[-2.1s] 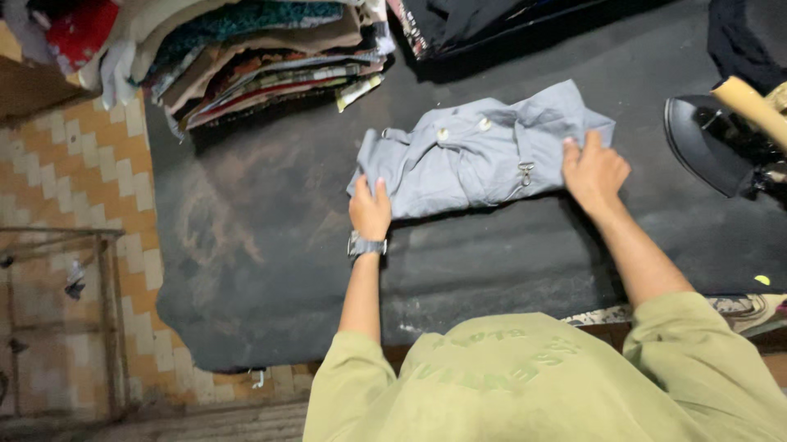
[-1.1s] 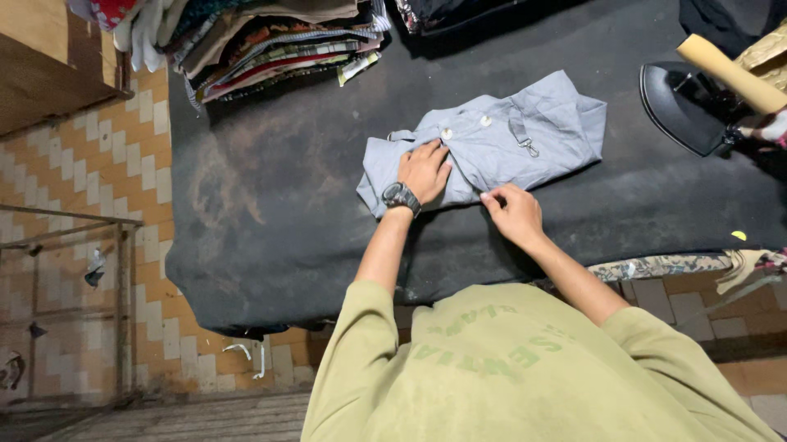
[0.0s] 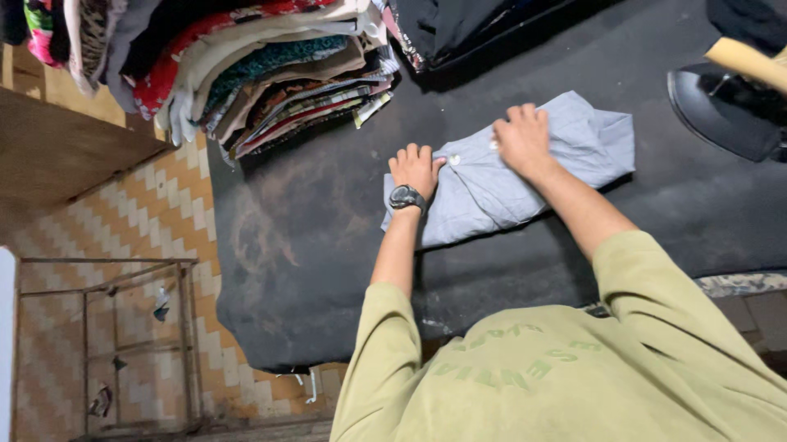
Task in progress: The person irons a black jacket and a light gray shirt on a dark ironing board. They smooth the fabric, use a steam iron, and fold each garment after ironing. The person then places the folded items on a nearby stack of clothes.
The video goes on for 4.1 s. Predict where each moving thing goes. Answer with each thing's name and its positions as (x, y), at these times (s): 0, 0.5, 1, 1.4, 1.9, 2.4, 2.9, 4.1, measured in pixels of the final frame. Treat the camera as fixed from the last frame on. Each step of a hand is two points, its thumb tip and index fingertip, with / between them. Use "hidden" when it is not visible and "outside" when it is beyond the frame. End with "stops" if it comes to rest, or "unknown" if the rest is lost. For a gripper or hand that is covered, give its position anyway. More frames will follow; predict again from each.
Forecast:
left hand: (447, 157)/(430, 150) (469, 183)/(475, 173) (477, 187)/(477, 187) (481, 175)/(483, 169) (495, 220)/(492, 218) (486, 211)/(489, 207) (488, 205)/(490, 194) (492, 178)/(497, 185)
right hand: (491, 135)/(494, 128) (500, 230)/(507, 223) (513, 225)/(517, 225) (523, 220)/(527, 215) (518, 231)/(517, 227) (501, 228)/(511, 224) (502, 228)/(508, 230) (489, 231)/(486, 216)

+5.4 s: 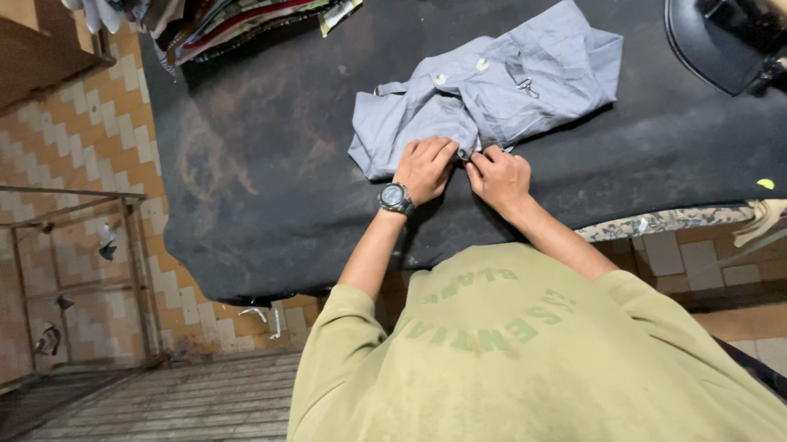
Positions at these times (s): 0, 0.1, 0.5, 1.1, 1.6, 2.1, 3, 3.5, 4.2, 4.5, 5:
steam iron with wooden handle: (723, 37) (723, 37) (723, 37) (723, 37) (723, 37) (723, 37) (723, 37) (754, 11) (551, 42) (555, 36) (549, 34)
left hand: (450, 167)/(456, 145) (451, 160)/(455, 137) (457, 139)/(456, 121) (463, 144)/(469, 123) (464, 151)/(474, 134) (419, 161)/(404, 137) (465, 148)/(465, 122) (475, 128)/(472, 109) (458, 89)/(446, 62) (395, 83)/(381, 95) (374, 73)/(366, 72)
right hand: (468, 166)/(473, 159) (467, 165)/(474, 157) (460, 147)/(470, 155) (471, 155)/(483, 155) (455, 159)/(460, 162) (458, 177)/(468, 151) (536, 66)/(575, 19) outside (546, 41)/(568, 15) (565, 28)/(579, 7) (555, 26)/(580, 5)

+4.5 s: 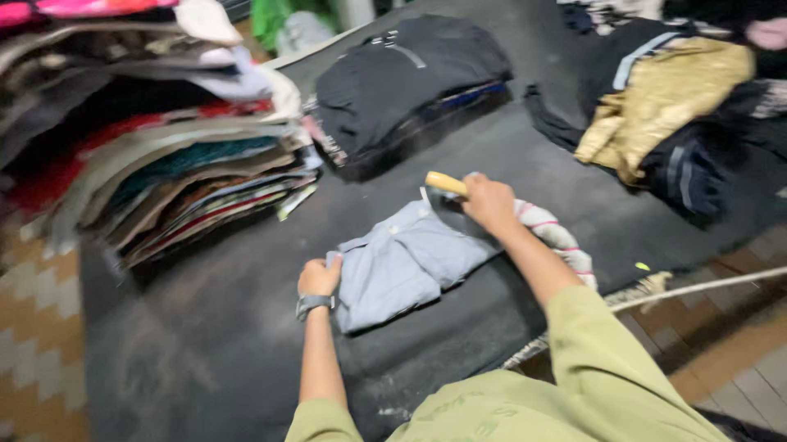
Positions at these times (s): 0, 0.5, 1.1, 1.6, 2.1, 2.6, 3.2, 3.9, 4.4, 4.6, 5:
light gray collared shirt: (416, 258) (410, 259) (417, 255) (416, 248) (423, 255) (423, 255) (422, 250) (358, 158) (400, 241) (404, 245) (407, 249)
steam iron with wooden handle: (460, 206) (457, 205) (453, 208) (416, 251) (345, 276) (466, 255) (548, 170) stops
left hand: (344, 253)/(332, 264) (326, 249)/(317, 249) (362, 324)/(358, 319) (362, 319)/(354, 317) (314, 334)/(300, 331) (333, 334)/(311, 326) (350, 305)/(327, 317) (419, 269)/(371, 264) (368, 293)/(376, 276) (370, 312)/(374, 289) (327, 314)/(320, 322)
right hand: (463, 198)/(468, 186) (456, 198)/(468, 185) (465, 202)/(477, 193) (417, 252)/(421, 231) (339, 283)/(335, 257) (477, 268)/(464, 248) (432, 245)/(433, 212) (375, 114)/(369, 102) (478, 209)/(475, 212) (485, 216)/(499, 214) (488, 226)/(505, 221)

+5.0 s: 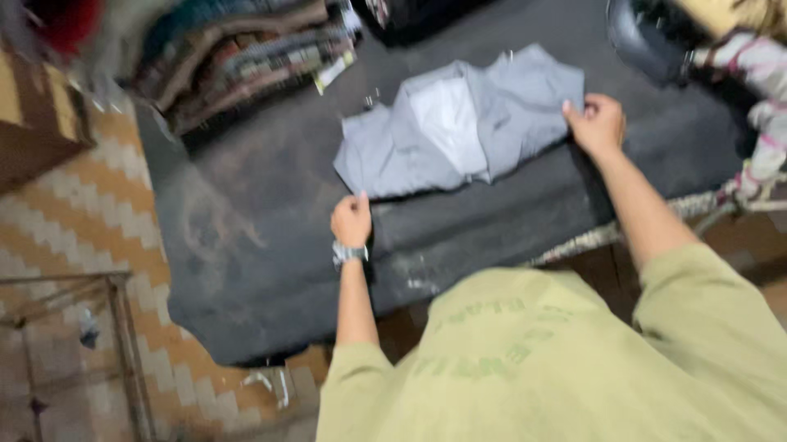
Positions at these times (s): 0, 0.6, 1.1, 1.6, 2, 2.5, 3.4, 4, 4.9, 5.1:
steam iron with wooden handle: (658, 34) (658, 34) (658, 34) (658, 34) (658, 34) (658, 34) (658, 34) (658, 34) (564, 120) (554, 89)
left hand: (364, 192)/(358, 201) (371, 177)/(368, 192) (373, 196)/(368, 189) (435, 156)/(420, 140) (457, 99)/(468, 77) (455, 85)/(453, 67) (460, 85)/(458, 75) (461, 90)/(454, 83) (466, 73)/(463, 71) (463, 79)/(450, 81)
right hand: (557, 101)/(581, 97) (565, 87)/(580, 90) (555, 88)/(575, 82) (527, 141)/(537, 134) (491, 182)/(495, 167) (471, 181)/(471, 162) (470, 196)/(471, 157) (473, 167)/(475, 129) (591, 122)/(582, 105) (561, 83)/(559, 64)

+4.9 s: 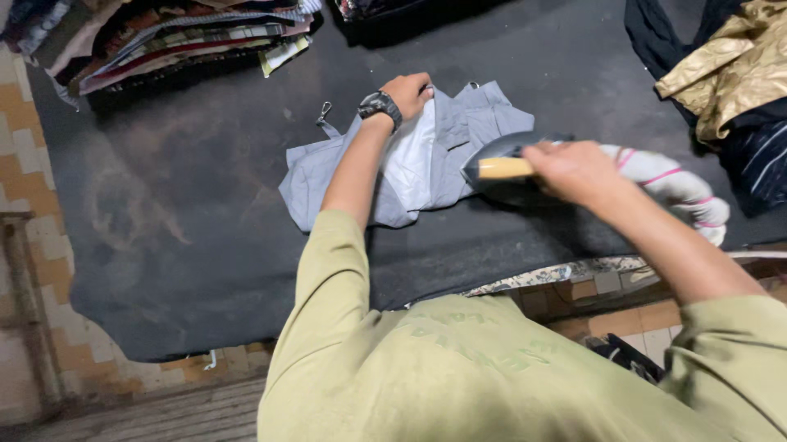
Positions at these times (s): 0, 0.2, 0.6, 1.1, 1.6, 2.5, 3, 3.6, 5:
light gray collared shirt: (416, 160) (409, 158) (408, 157) (403, 158) (402, 161) (402, 161) (402, 161) (393, 161) (401, 174)
steam iron with wooden handle: (519, 168) (516, 136) (510, 110) (480, 144) (458, 138) (402, 133) (432, 164) (416, 164) (328, 194)
left hand: (435, 91)/(432, 86) (431, 95)/(418, 92) (430, 97)/(409, 88) (431, 102)/(432, 81) (428, 110)/(430, 62) (302, 230)/(283, 213) (372, 217)/(364, 199) (292, 162)/(283, 159) (236, 234)/(224, 228)
right hand: (543, 174)/(539, 157) (524, 129)/(526, 109) (517, 106)/(539, 94) (500, 157)/(503, 127) (462, 144)/(474, 125) (396, 138)/(398, 113) (428, 154)/(441, 140) (420, 163)/(437, 145) (330, 196)/(316, 179)

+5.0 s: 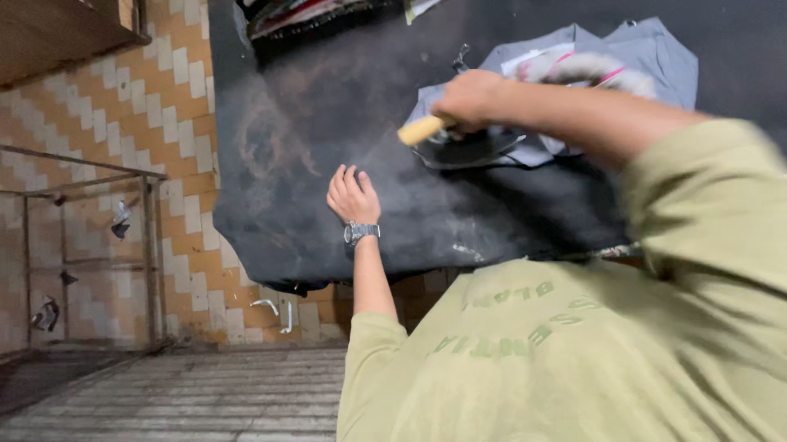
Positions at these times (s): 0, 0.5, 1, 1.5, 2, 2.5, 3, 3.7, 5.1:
light gray collared shirt: (553, 98) (553, 98) (553, 98) (553, 98) (553, 98) (553, 98) (553, 98) (553, 98) outside
steam iron with wooden handle: (457, 135) (490, 141) (531, 163) (424, 150) (600, 109) (651, 101) (674, 39) (744, 33) hidden
left hand: (362, 171)/(352, 165) (359, 166)/(347, 161) (358, 168)/(345, 163) (343, 169)/(323, 152) (359, 166)/(328, 161) (358, 167)/(331, 162) (359, 167)/(332, 162) (360, 157)/(341, 158) outside
right hand: (460, 137)/(448, 120) (503, 141)/(501, 121) (535, 158)/(533, 147) (419, 151)/(418, 134) (610, 111)/(610, 86) (656, 119)/(653, 81) (693, 32)/(725, 16) (742, 32)/outside outside

